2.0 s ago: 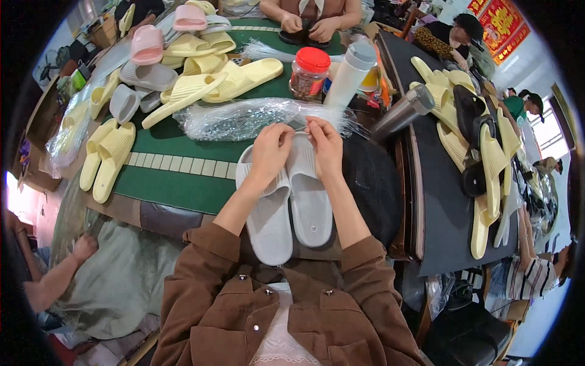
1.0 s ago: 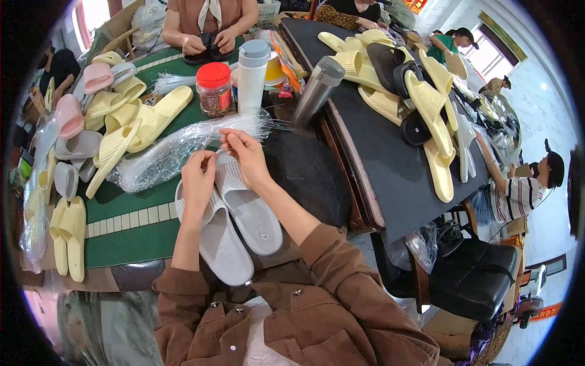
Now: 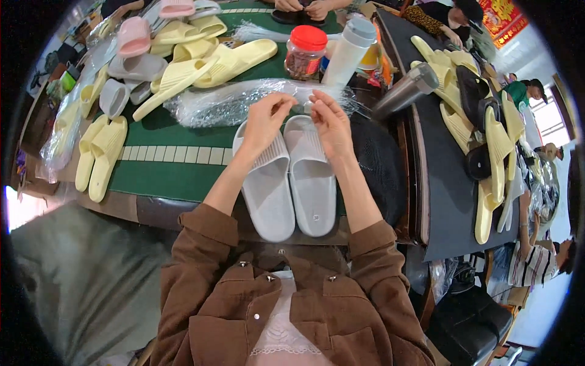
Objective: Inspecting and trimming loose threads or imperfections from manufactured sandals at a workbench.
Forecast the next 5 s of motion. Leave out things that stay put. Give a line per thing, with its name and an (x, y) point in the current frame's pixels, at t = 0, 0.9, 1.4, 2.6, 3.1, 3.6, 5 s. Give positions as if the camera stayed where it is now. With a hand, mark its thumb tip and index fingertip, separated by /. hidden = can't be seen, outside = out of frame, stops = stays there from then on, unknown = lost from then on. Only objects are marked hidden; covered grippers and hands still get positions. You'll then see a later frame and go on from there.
pair of yellow slide sandals: (502, 142) (502, 142) (502, 142) (502, 142) (495, 140) (496, 122) (455, 199)
left hand: (289, 105)/(292, 102) (281, 121)/(281, 118) (306, 116)/(305, 114) (286, 110)/(291, 106) (291, 120)/(295, 117) (291, 121)/(295, 119) (309, 195)/(298, 176)
right hand: (318, 103)/(315, 92) (312, 111)/(314, 98) (317, 110)/(317, 100) (494, 176)/(490, 168) (504, 146)/(514, 146) (509, 133)/(511, 130) (463, 196)/(469, 195)

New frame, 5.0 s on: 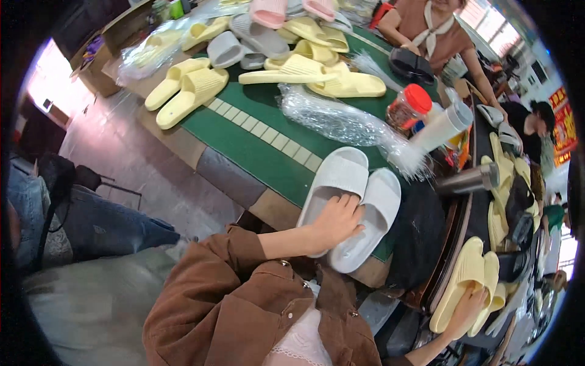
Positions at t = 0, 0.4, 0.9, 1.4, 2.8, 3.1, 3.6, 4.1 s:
pair of grey slide sandals: (352, 206) (268, 158) (193, 66) (201, 63) stops
pair of yellow slide sandals: (468, 285) (468, 282) (468, 285) (468, 285) (355, 201) (372, 201) (372, 201) (350, 202)
left hand: (359, 229)/(359, 208) (268, 165)/(269, 160) (193, 60)/(193, 56) (206, 77)/(201, 62) (340, 190)/(348, 167) (370, 194)/(385, 183) (269, 109)/(316, 139) (359, 168)/(362, 163)
right hand: (476, 285)/(480, 288) (476, 284)/(485, 286) (475, 286)/(485, 288) (477, 288)/(480, 290) (369, 216)/(372, 202) (393, 202)/(377, 185) (424, 163)/(417, 153) (374, 163)/(373, 162)

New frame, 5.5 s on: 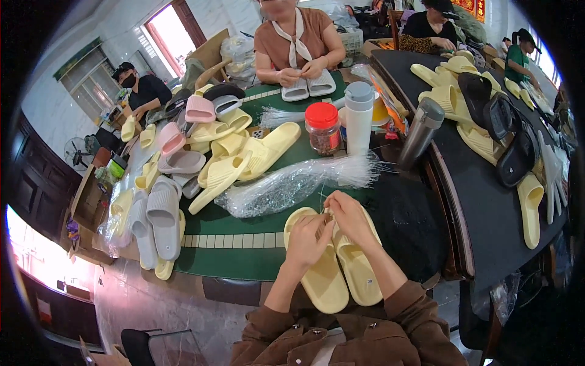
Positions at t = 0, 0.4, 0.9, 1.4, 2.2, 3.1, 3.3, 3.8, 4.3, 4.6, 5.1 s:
left hand: (329, 224)/(326, 215) (326, 223)/(326, 214) (320, 225)/(326, 214) (320, 227)/(326, 213) (326, 225)/(331, 218) (311, 243)/(317, 237) (315, 277)/(323, 268) (314, 294)/(314, 272) (337, 268)/(319, 247) (342, 256)/(325, 251) (345, 259)/(326, 250)
right hand: (333, 201)/(330, 203) (329, 205)/(327, 207) (346, 187)/(337, 184) (348, 189)/(340, 190) (342, 193)/(332, 192) (360, 218)/(355, 205) (365, 246)/(359, 247) (360, 257)/(358, 247) (344, 250)/(342, 243) stops

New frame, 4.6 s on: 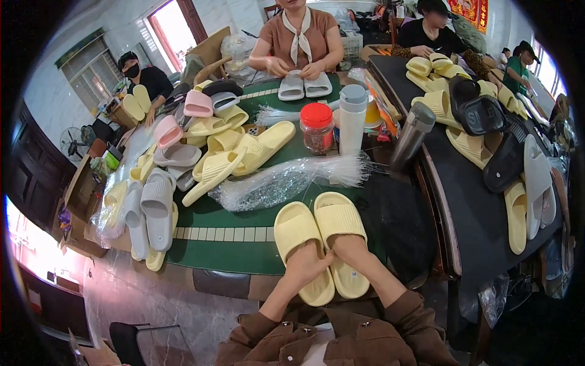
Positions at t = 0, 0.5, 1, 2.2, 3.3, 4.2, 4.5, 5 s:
left hand: (332, 254)/(316, 248) (335, 256)/(316, 247) (341, 267)/(317, 242) (335, 253)/(318, 243) (336, 242)/(321, 243) stops
right hand: (335, 250)/(332, 242) (334, 248)/(332, 240) (333, 245)/(332, 237) (331, 240)/(331, 237) (350, 194)/(350, 188) (339, 179)/(341, 181) (335, 169)/(334, 172) (314, 190)/(315, 190)

